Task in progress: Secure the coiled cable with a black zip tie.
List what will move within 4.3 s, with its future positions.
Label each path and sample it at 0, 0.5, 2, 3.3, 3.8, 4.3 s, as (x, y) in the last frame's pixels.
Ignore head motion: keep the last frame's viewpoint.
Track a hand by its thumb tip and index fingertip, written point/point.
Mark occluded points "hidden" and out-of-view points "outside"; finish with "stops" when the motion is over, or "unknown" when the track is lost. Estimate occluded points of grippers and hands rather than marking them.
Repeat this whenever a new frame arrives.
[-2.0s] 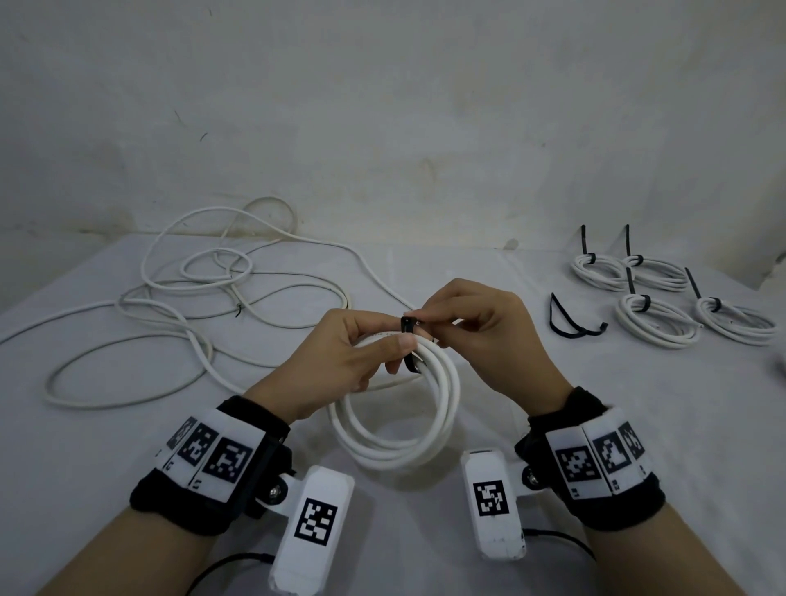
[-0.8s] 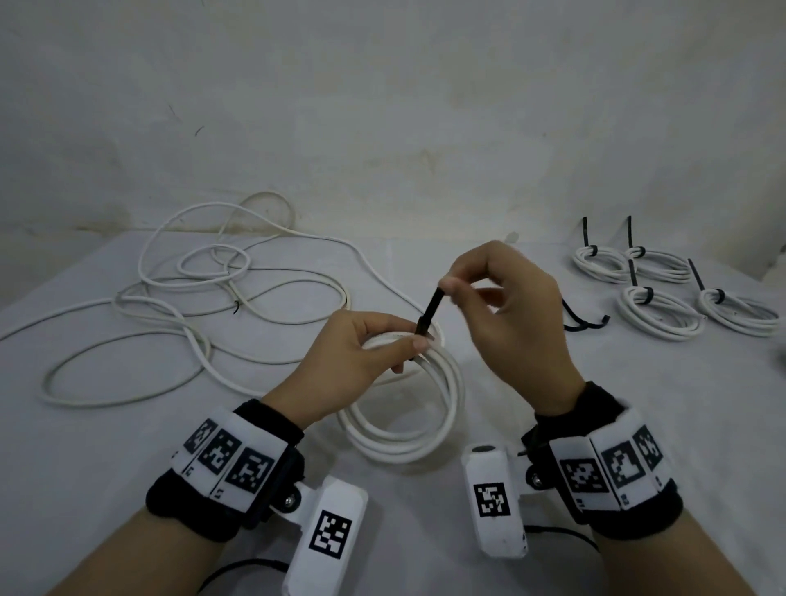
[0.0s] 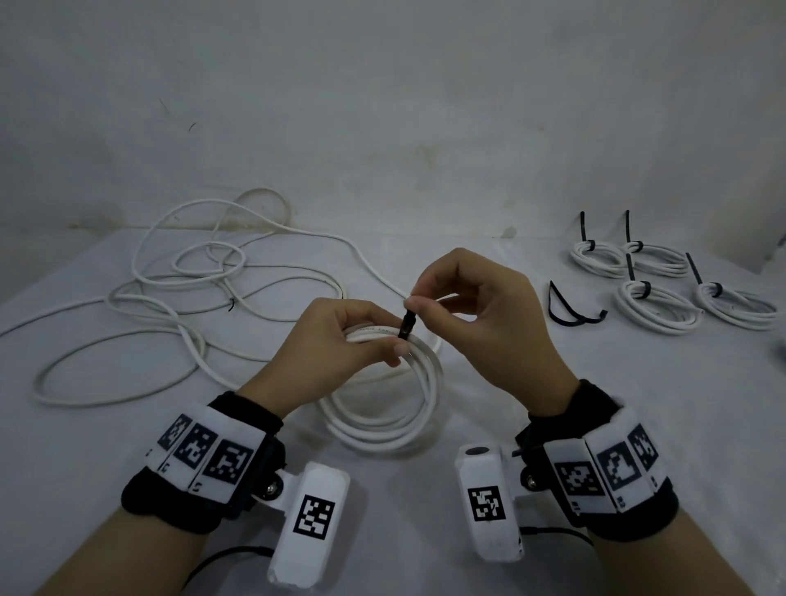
coiled white cable: (382, 390) (384, 400) (406, 320) (406, 326) (386, 362) (408, 393)
black zip tie: (408, 323) (417, 312) (407, 232) (400, 236) (378, 272) (423, 298)
left hand: (416, 343)/(410, 325) (416, 340)/(407, 325) (376, 333)/(386, 283) (385, 288)/(397, 279) (377, 300)/(398, 291) (408, 325)/(431, 312)
right hand: (410, 301)/(416, 297) (426, 279)/(433, 278) (437, 280)/(435, 272) (433, 281)/(434, 282) (406, 300)/(408, 294) (413, 290)/(415, 297)

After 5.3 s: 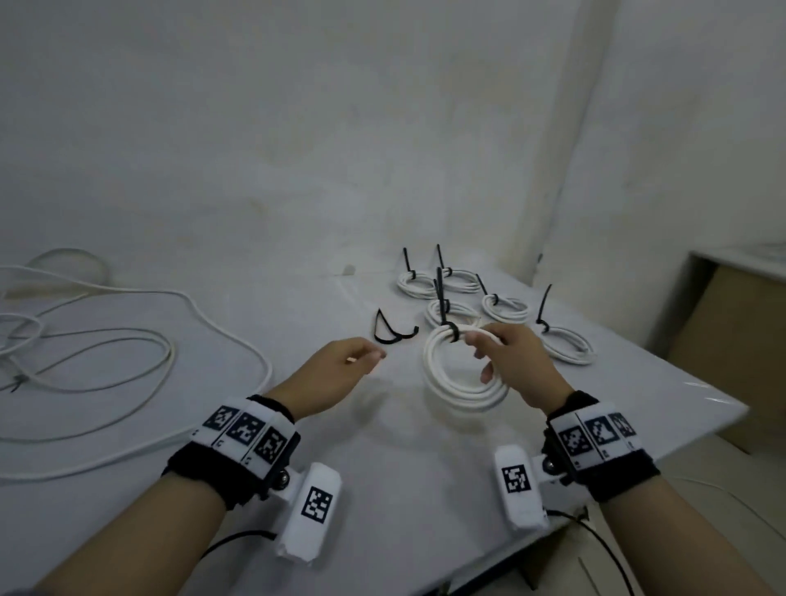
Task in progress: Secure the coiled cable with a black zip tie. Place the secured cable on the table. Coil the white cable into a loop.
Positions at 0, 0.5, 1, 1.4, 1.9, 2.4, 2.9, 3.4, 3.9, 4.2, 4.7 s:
coiled white cable: (464, 366) (500, 368) (499, 365) (488, 364) stops
black zip tie: (442, 307) (482, 325) (479, 329) stops
long white cable: (184, 299) (184, 299) (184, 299) (184, 299) (42, 382) (49, 389) (43, 344) (24, 306) outside outside outside
left hand: (377, 354)/(387, 356) (365, 413)/(371, 377) (366, 413)/(373, 378) (349, 399)/(354, 380) (153, 445)/(167, 426) (50, 395)/(47, 423) (40, 347)/(43, 363) outside outside outside outside
right hand: (471, 332)/(472, 348) (500, 343)/(510, 358) (496, 345)/(508, 353) (457, 297)/(461, 310) (189, 437)/(184, 429) (211, 329)/(224, 338) (97, 334)/(106, 366) (212, 254)/(199, 257) (123, 234)/(153, 264) (203, 179)/(210, 206) (92, 397)/(28, 405)

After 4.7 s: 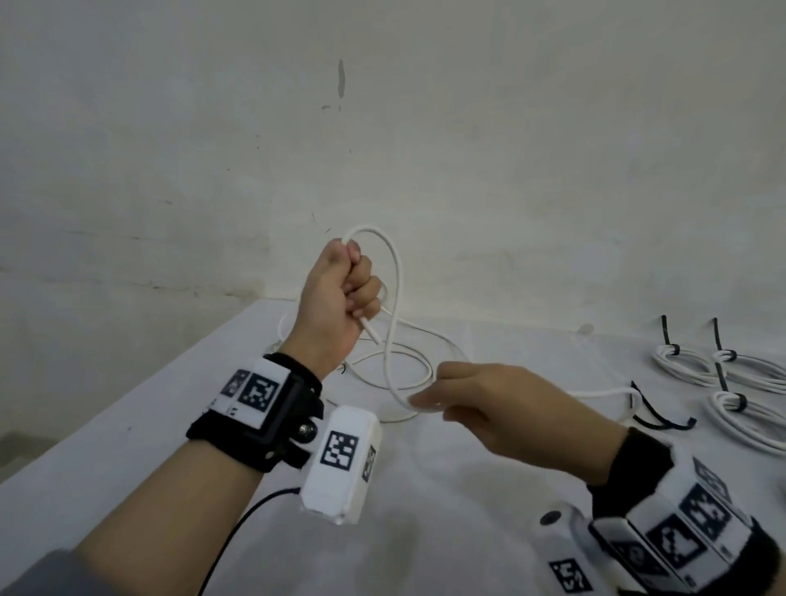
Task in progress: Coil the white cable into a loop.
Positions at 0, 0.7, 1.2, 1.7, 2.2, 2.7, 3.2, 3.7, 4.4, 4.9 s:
long white cable: (392, 322) (461, 364) (432, 361) (384, 340) (406, 365) (443, 409) (459, 397) (469, 407) (498, 378) (496, 379)
left hand: (347, 245)/(357, 266) (436, 329)/(452, 360) (380, 321)/(394, 353) (328, 314)/(346, 338) (365, 325)/(383, 352) (428, 350)/(452, 385) (424, 348)/(435, 383) (445, 350)/(437, 386) (442, 391)/(443, 408) (442, 385)/(443, 357)
right hand: (441, 407)/(405, 400) (463, 323)/(465, 328) (477, 315)/(469, 324) (508, 376)/(488, 368) (485, 426)/(439, 431) (440, 400)/(454, 387) (465, 345)/(468, 351) (487, 331)/(496, 383) (547, 316)/(551, 366) (547, 333)/(549, 376)

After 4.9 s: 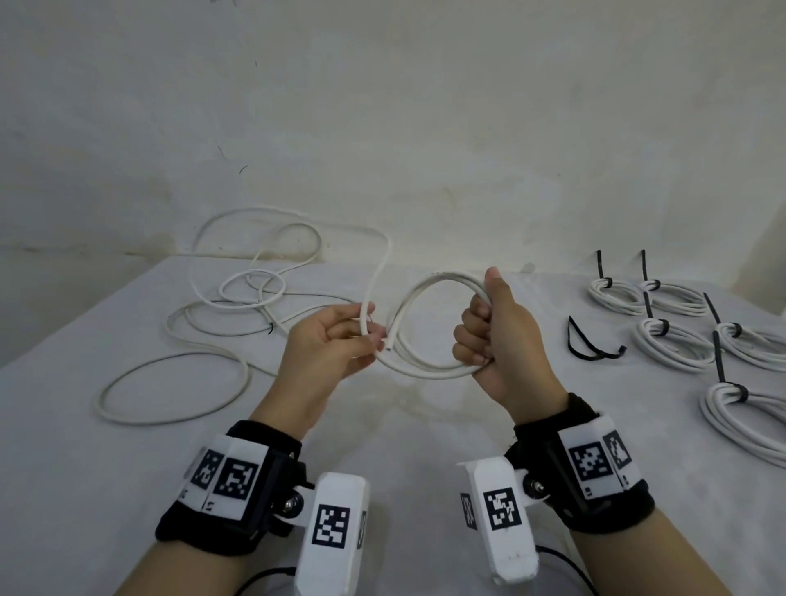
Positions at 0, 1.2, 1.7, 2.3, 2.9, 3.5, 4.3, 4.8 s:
long white cable: (435, 326) (400, 370) (406, 376) (374, 331) (378, 336) (380, 336) (412, 352) (368, 321)
left hand: (375, 337)/(375, 306) (382, 318)/(374, 350) (383, 312)/(375, 347) (334, 271)/(327, 317) (332, 276)/(331, 320) (329, 278)/(332, 323) (372, 302)/(374, 338) (312, 282)/(320, 315)
right hand: (488, 270)/(489, 317) (417, 296)/(411, 314) (402, 302)/(426, 302) (394, 283)/(388, 309) (410, 292)/(415, 304) (406, 297)/(439, 320) (457, 274)/(465, 300) (417, 282)/(412, 298)

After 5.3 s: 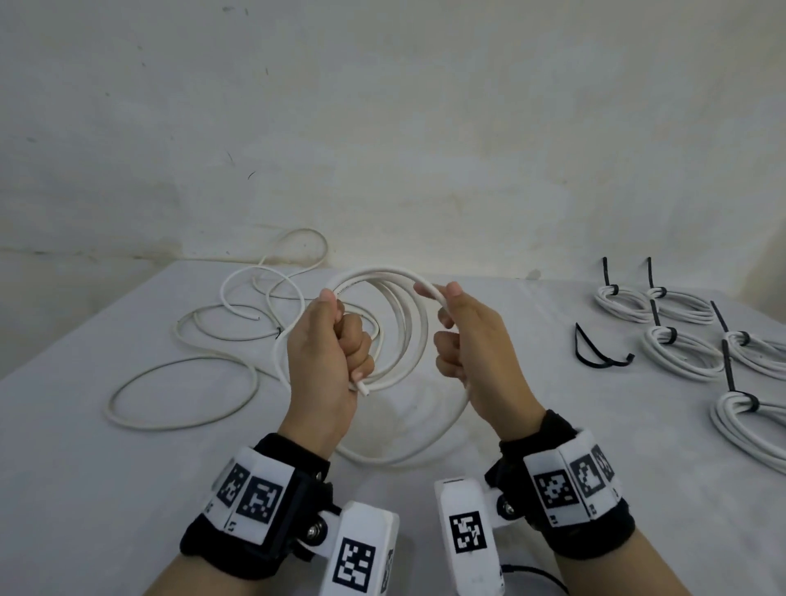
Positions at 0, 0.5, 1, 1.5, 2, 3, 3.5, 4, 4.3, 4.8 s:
long white cable: (383, 334) (382, 335) (415, 340) (499, 301) (450, 323) (406, 347) (405, 352) (400, 378) (398, 370) (380, 337)
left hand: (327, 294)/(333, 325) (332, 296)/(343, 330) (372, 300)/(394, 337) (431, 381)/(437, 411) (337, 294)/(360, 325) (359, 294)/(373, 268) (373, 306)/(404, 308) (402, 324)/(408, 333) (393, 319)/(403, 319) (353, 287)/(364, 282)
right hand: (451, 282)/(413, 295) (427, 305)/(394, 304) (460, 282)/(468, 329) (561, 274)/(551, 322) (505, 286)/(499, 331) (446, 289)/(465, 338) (440, 302)/(453, 345) (400, 317)/(409, 296) (404, 329)/(418, 324) (410, 319)/(400, 316)

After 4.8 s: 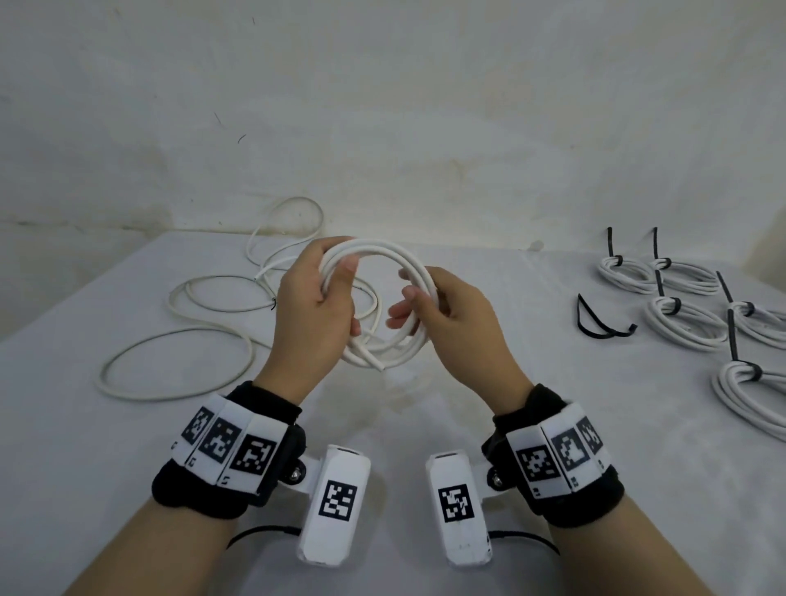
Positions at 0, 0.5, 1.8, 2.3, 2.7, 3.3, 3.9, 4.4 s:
long white cable: (379, 304) (389, 305) (444, 297) (404, 319) (398, 324) (386, 336) (389, 316) (375, 287)
left hand: (351, 251)/(363, 246) (351, 249)/(365, 247) (369, 295)/(385, 296) (339, 254)/(383, 287) (373, 272)/(385, 296) (386, 274)/(377, 308) (385, 263)/(371, 292) (336, 234)/(350, 265)
right hand: (411, 285)/(400, 283) (450, 256)/(396, 291) (503, 260)/(497, 308) (449, 267)/(457, 314) (436, 269)/(447, 317) (412, 275)/(412, 317) (406, 252)/(393, 255) (434, 237)/(398, 256)

